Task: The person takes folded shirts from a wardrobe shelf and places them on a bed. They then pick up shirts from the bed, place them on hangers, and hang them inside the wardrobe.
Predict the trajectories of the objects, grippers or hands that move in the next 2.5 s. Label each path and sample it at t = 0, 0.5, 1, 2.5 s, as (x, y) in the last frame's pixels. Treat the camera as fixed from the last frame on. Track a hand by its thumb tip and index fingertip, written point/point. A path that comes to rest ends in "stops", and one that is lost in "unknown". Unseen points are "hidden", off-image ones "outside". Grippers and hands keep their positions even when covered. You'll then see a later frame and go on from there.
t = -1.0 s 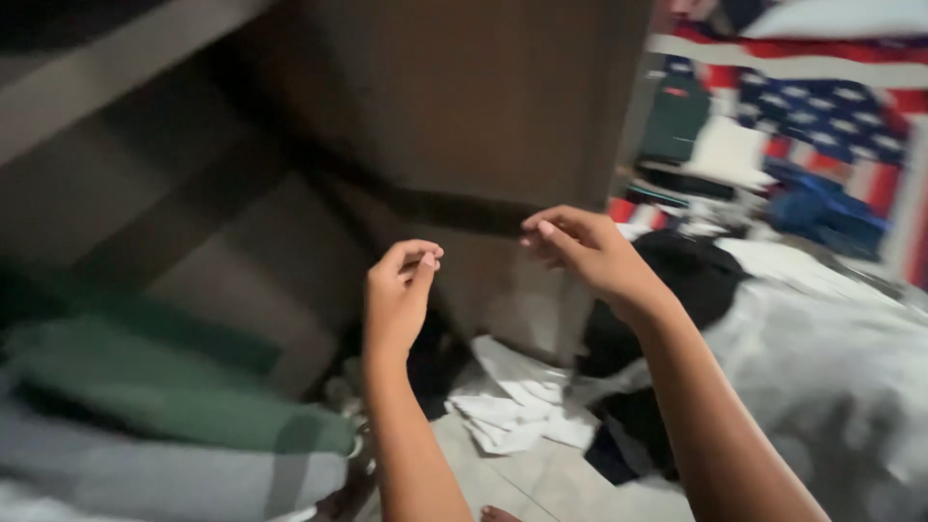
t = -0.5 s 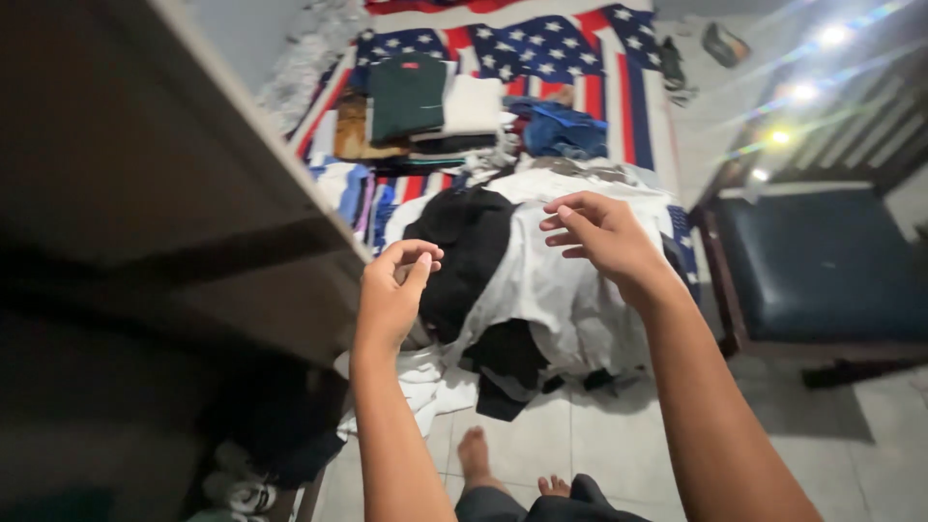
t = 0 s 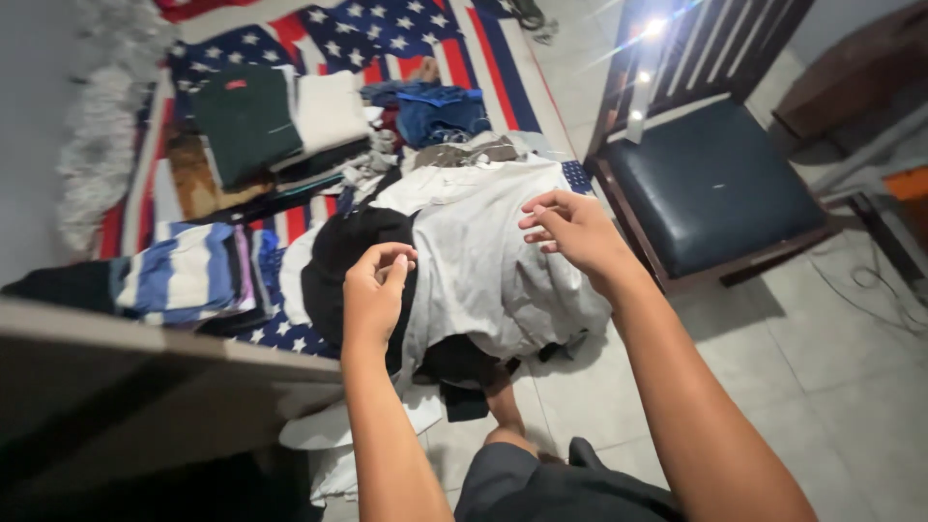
light gray shirt on a wire hanger: (493, 264) (493, 264) (501, 188) (490, 222)
left hand: (404, 260)/(411, 254) (446, 196)/(440, 180) (477, 181)/(447, 166) (331, 248)/(329, 227)
right hand: (537, 211)/(526, 213) (526, 153)/(520, 152) (511, 154)/(509, 135) (481, 110)/(485, 104)

